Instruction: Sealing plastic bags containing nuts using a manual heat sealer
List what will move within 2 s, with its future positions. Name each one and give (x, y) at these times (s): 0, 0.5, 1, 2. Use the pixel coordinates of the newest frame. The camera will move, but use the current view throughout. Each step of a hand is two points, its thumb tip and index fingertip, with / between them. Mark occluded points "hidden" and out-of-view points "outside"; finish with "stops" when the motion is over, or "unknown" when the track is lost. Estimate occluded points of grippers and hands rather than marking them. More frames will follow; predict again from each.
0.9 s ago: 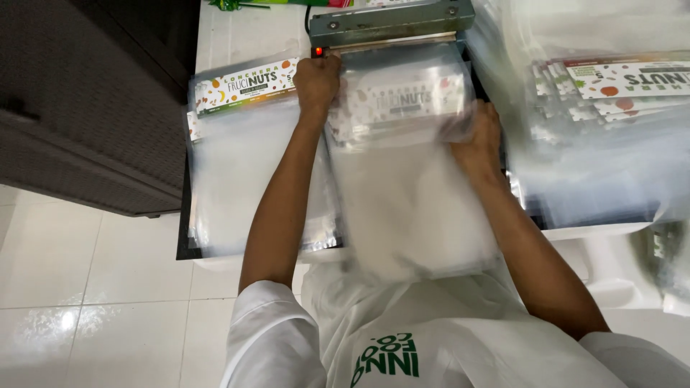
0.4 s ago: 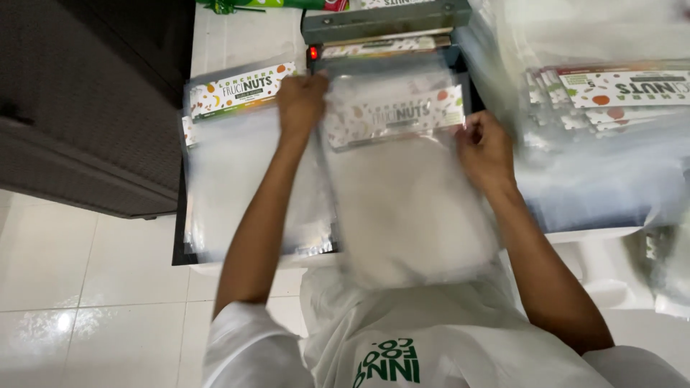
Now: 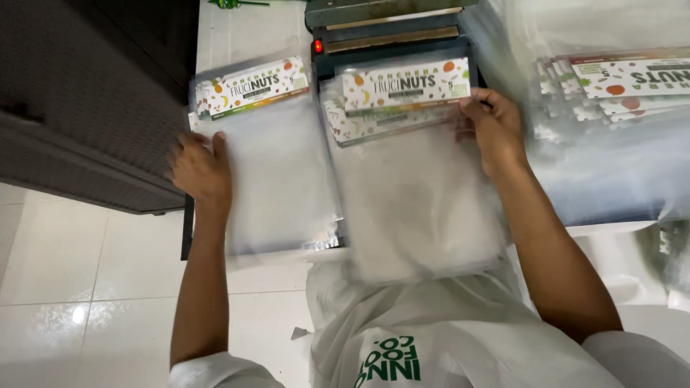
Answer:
clear plastic bag with FruciNuts label: (267, 156) (406, 135) (402, 120) (408, 127)
left hand: (220, 131)/(201, 140) (334, 85)/(340, 109) (335, 63)/(334, 91) (336, 57)/(327, 86)
right hand: (465, 100)/(462, 96) (453, 65)/(463, 59) (450, 59)/(457, 44) (467, 103)/(462, 109)

